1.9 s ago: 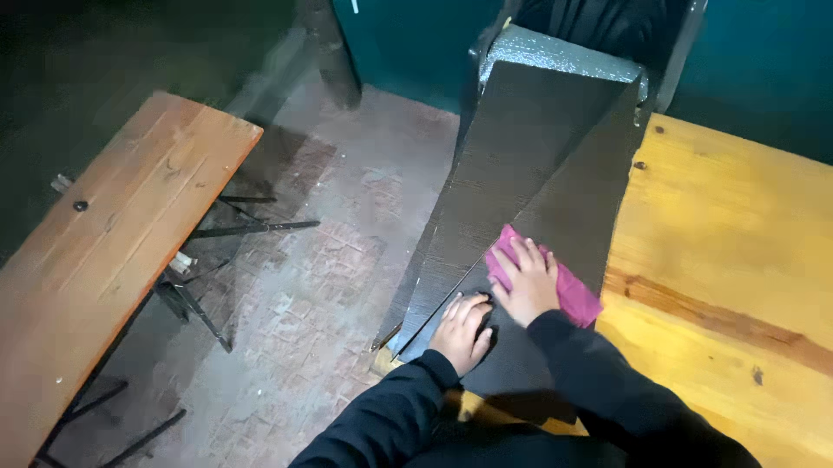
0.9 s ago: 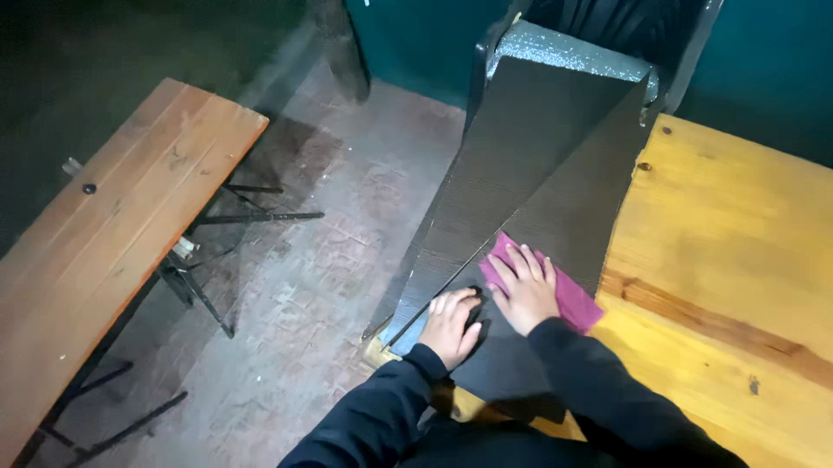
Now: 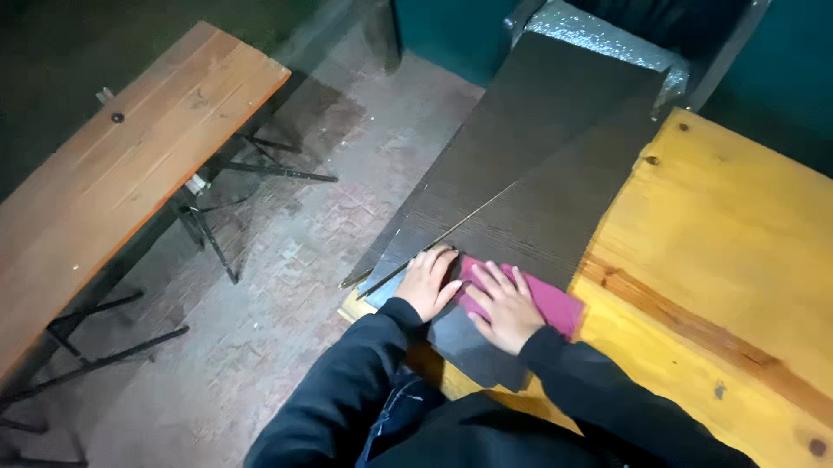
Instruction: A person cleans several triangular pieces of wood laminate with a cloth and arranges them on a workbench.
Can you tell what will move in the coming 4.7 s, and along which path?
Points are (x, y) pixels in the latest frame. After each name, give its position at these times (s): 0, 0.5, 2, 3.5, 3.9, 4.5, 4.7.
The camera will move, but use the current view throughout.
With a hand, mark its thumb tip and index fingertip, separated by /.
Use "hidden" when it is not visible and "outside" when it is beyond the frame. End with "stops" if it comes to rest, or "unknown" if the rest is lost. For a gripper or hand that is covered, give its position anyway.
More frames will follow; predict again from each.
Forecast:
magenta cloth: (522, 296) (495, 306) (450, 322) (494, 334) (481, 343) (648, 443) outside
left hand: (461, 283)/(457, 253) (443, 288)/(446, 268) (326, 299)/(336, 303) (348, 315)/(357, 321) (391, 317)/(400, 325) (614, 415)/(618, 417) (662, 448)/(661, 451)
right hand: (471, 311)/(464, 283) (441, 313)/(443, 288) (400, 317)/(401, 289) (451, 331)/(445, 304) (482, 332)/(486, 315) (702, 429)/(690, 394) outside/(730, 452)

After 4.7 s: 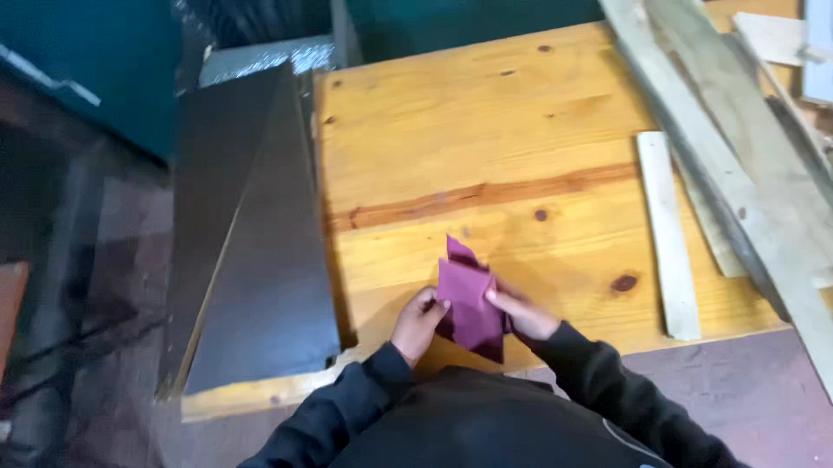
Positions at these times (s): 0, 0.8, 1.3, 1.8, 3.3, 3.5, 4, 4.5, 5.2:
magenta cloth: (470, 302) (629, 271) (656, 260) (710, 266) hidden hidden hidden hidden (716, 268)
dark brown triangular laminate piece: (271, 266) (271, 266) (271, 266) (271, 266) (271, 266) (283, 263) (304, 271) (335, 266) (468, 268)
left hand: (448, 301)/(447, 304) (575, 306)/(577, 293) (545, 299)/(551, 294) (527, 295)/(533, 292) (221, 330)/(233, 323) (201, 336)/(212, 328) (212, 351)/(219, 341) (255, 362)/(257, 339) (400, 341)/(394, 317)
right hand: (478, 284)/(473, 269) (640, 283)/(646, 263) (669, 270)/(674, 257) (721, 270)/(740, 250) (335, 281)/(353, 280) (339, 282)/(352, 284) (379, 280)/(400, 297) (408, 290)/(406, 309) (535, 289)/(529, 300)

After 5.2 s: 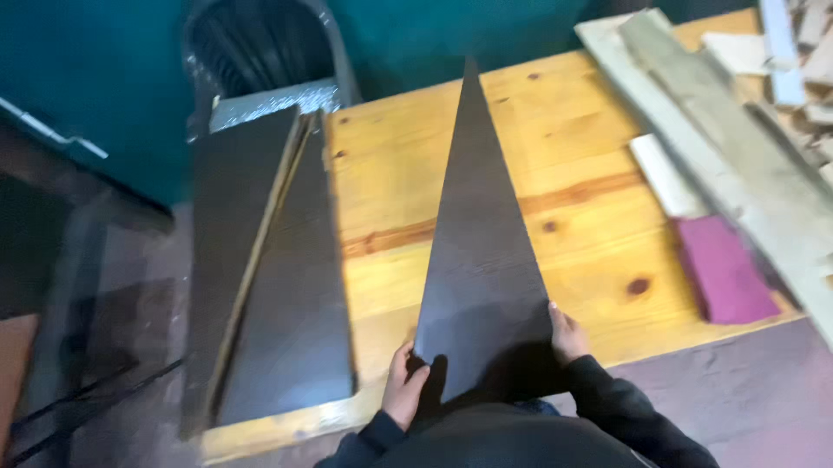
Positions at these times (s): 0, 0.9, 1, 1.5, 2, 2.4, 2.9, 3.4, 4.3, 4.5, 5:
magenta cloth: (724, 270) (724, 270) (724, 270) (724, 270) (724, 270) (724, 270) (724, 270) (702, 272) (623, 280) (591, 293) (475, 308)
dark brown triangular laminate piece: (484, 286) (574, 244) (573, 244) (584, 242) (590, 239) (591, 240) stops
left hand: (425, 364)/(416, 341) (526, 319)/(512, 292) (526, 319)/(512, 293) (528, 311)/(513, 288) (541, 317)/(524, 290) (541, 315)/(527, 291) (534, 297)/(523, 275) (550, 296)/(535, 270) (603, 278)/(603, 275) (594, 295)/(585, 284) (459, 308)/(465, 295)
right hand: (553, 301)/(546, 314) (624, 256)/(624, 266) (622, 256)/(621, 266) (636, 264)/(643, 274) (645, 263)/(656, 274) (645, 264)/(660, 275) (721, 273)/(731, 268) (716, 289)/(736, 290) (647, 304)/(662, 297) (619, 309)/(628, 298) (500, 307)/(482, 299)

